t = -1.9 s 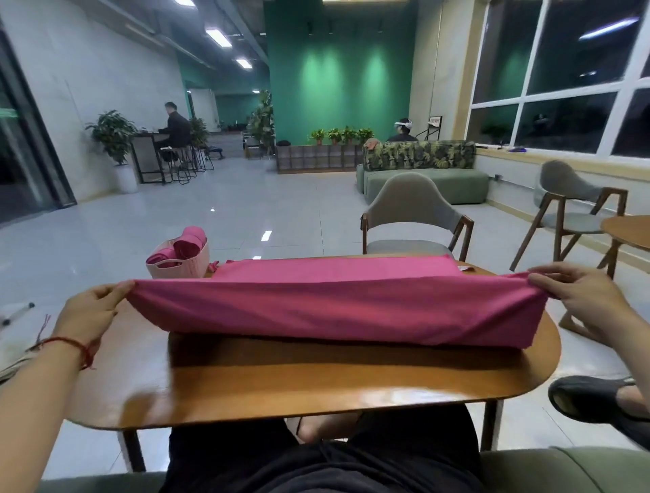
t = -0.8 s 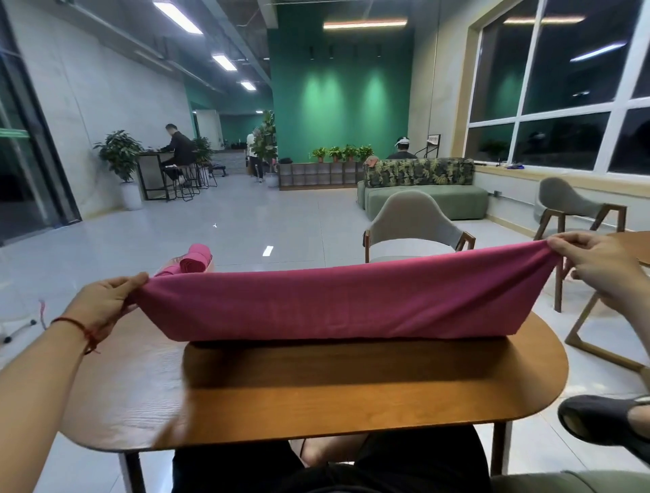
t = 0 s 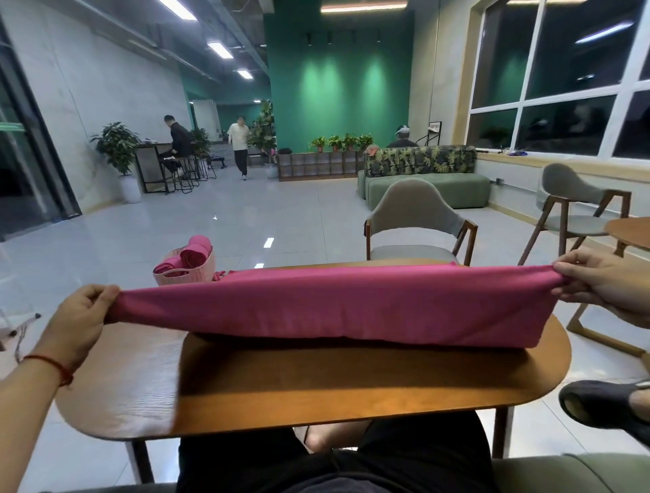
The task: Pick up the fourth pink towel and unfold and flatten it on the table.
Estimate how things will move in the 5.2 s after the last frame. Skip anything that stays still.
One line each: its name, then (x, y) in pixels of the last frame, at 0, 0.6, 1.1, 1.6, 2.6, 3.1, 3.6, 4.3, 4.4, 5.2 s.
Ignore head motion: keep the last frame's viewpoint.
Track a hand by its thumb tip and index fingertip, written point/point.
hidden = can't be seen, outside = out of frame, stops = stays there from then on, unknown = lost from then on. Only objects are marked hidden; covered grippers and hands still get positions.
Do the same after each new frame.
pink towel: (343, 302) (350, 308) (354, 301) (346, 328) (344, 325) (344, 325) (345, 306) (348, 306) (347, 302) (338, 217)
left hand: (117, 289)/(124, 301) (147, 311)/(146, 306) (150, 277)/(152, 285) (153, 367)/(171, 361) (299, 373)/(288, 374) (306, 368)/(294, 368) (290, 331)/(272, 316) (228, 270)/(205, 281) (232, 269)/(208, 277) (218, 156)/(218, 152)
right hand: (565, 273)/(557, 274) (572, 246)/(568, 251) (539, 262)/(542, 256) (539, 336)/(531, 328) (449, 350)/(445, 352) (397, 367)/(400, 362) (416, 289)/(421, 293) (467, 264)/(467, 270) (461, 259)/(462, 265) (451, 152)/(450, 147)

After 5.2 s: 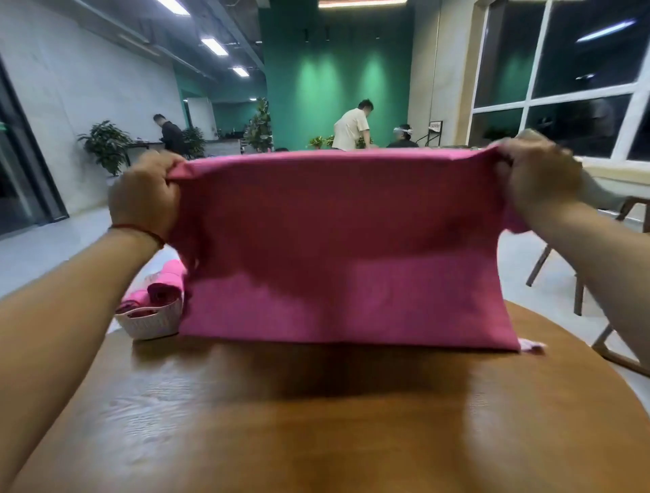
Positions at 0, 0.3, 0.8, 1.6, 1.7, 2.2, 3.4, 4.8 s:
pink towel: (343, 247) (344, 233) (346, 320) (346, 425) (346, 430) (348, 441) (340, 393) (339, 398)
left hand: (183, 174)/(184, 168) (167, 193)/(166, 185) (153, 310)/(138, 311) outside outside outside (253, 307)/(255, 305) (229, 301)/(232, 294)
right hand: (497, 168)/(493, 162) (516, 162)/(529, 154) (541, 281)/(586, 288) outside outside outside (393, 295)/(387, 292) (391, 292)/(391, 291)

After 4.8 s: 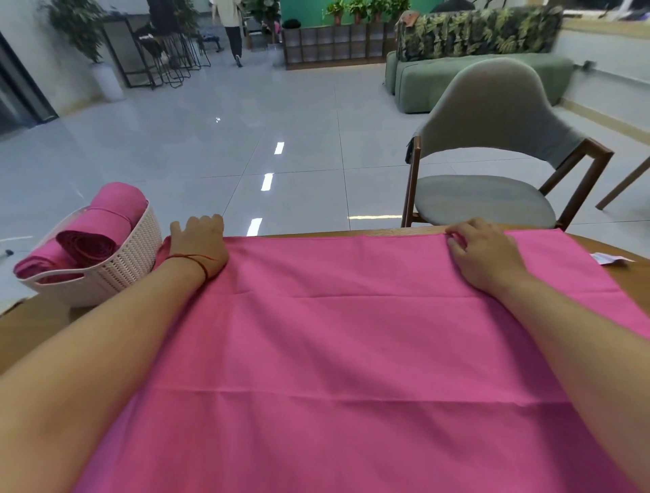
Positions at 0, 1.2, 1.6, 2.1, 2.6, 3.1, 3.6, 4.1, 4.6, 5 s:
pink towel: (366, 386) (360, 383) (361, 376) (356, 373) (357, 364) (368, 376) (379, 435) outside outside outside
left hand: (209, 244)/(214, 233) (369, 230)/(363, 232) (326, 265)/(322, 250) (262, 253)/(254, 234) (227, 240)/(214, 229) (300, 334)/(292, 296) (368, 477)/(350, 398) outside outside outside
right hand: (453, 239)/(450, 235) (452, 236)/(447, 231) (457, 229)/(458, 226) (404, 284)/(395, 250) (495, 233)/(507, 214) (421, 347)/(426, 300) outside/(411, 409) outside outside outside

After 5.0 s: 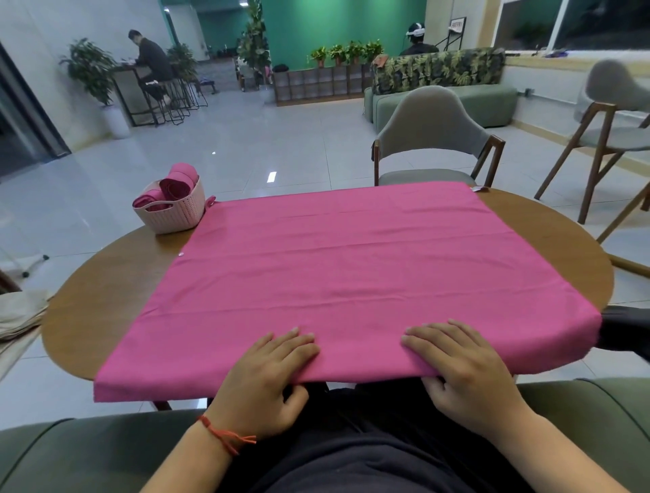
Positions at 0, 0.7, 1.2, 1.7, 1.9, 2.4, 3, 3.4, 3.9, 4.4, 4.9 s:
pink towel: (342, 267) (348, 245) (347, 221) (339, 229) (342, 234) (342, 234) (348, 256) (364, 282) (356, 282) (354, 279) (358, 272)
left hand: (297, 397)/(319, 354) (167, 286)/(170, 280) (198, 184)/(199, 180) (237, 201)/(236, 204) (233, 207)/(236, 206) (236, 207)/(237, 208) (232, 227)/(228, 229) (222, 252)/(222, 249) (204, 241)/(202, 244) (188, 217)/(190, 226) (209, 229)/(207, 237)
right hand: (434, 374)/(407, 342) (573, 255)/(542, 248) (505, 161)/(486, 159) (443, 176)/(439, 171) (449, 189)/(451, 179) (449, 187)/(449, 172) (470, 202)/(470, 192) (497, 218)/(502, 209) (503, 209)/(507, 218) (520, 195)/(519, 202) (503, 199)/(506, 207)

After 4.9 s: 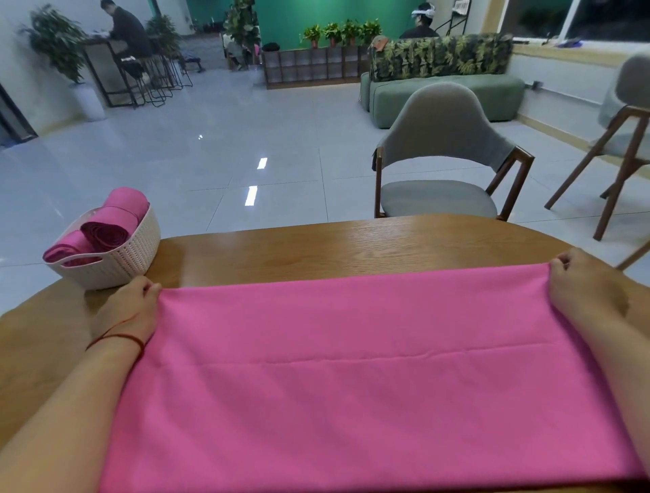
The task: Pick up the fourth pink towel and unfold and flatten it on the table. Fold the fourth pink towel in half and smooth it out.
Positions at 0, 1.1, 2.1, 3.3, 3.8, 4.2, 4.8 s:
pink towel: (361, 359) (358, 357) (357, 353) (356, 351) (358, 344) (359, 348) (363, 365)
left hand: (158, 286)/(154, 298) (264, 284)/(265, 286) (262, 280)/(262, 284) (215, 295)/(211, 275) (285, 303)/(272, 283) (207, 355)/(199, 324) (367, 448)/(357, 432)
right hand: (560, 259)/(561, 268) (557, 262)/(545, 254) (556, 253)/(550, 255) (494, 282)/(504, 257) (414, 296)/(421, 271) (460, 367)/(468, 317) (390, 476)/(382, 436)

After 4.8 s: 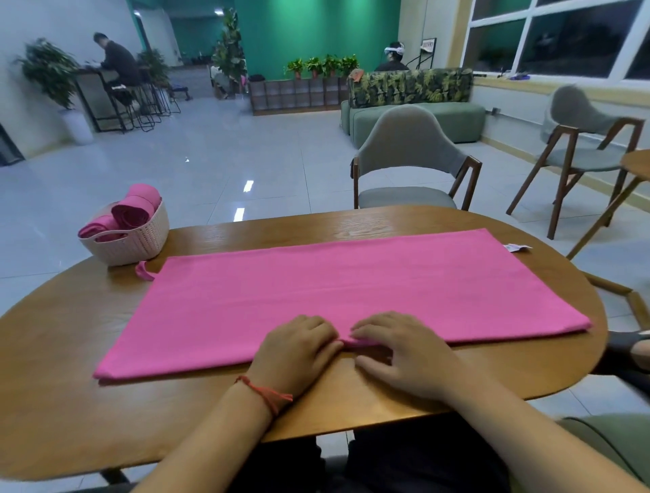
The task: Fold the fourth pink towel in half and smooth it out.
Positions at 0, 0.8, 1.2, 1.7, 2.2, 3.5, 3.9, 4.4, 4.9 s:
left hand: (341, 343)/(335, 339) (350, 344)/(351, 336) (352, 338)/(347, 343) (337, 344)/(329, 350) (238, 355)/(235, 355) (240, 356)/(239, 349) (340, 344)/(339, 344) (215, 359)/(214, 352) (112, 365)/(124, 341)
right hand: (358, 360)/(353, 341) (373, 343)/(369, 339) (372, 341)/(371, 340) (388, 345)/(392, 351) (463, 340)/(471, 346) (456, 340)/(450, 332) (391, 343)/(388, 343) (485, 336)/(481, 335) (549, 336)/(546, 333)

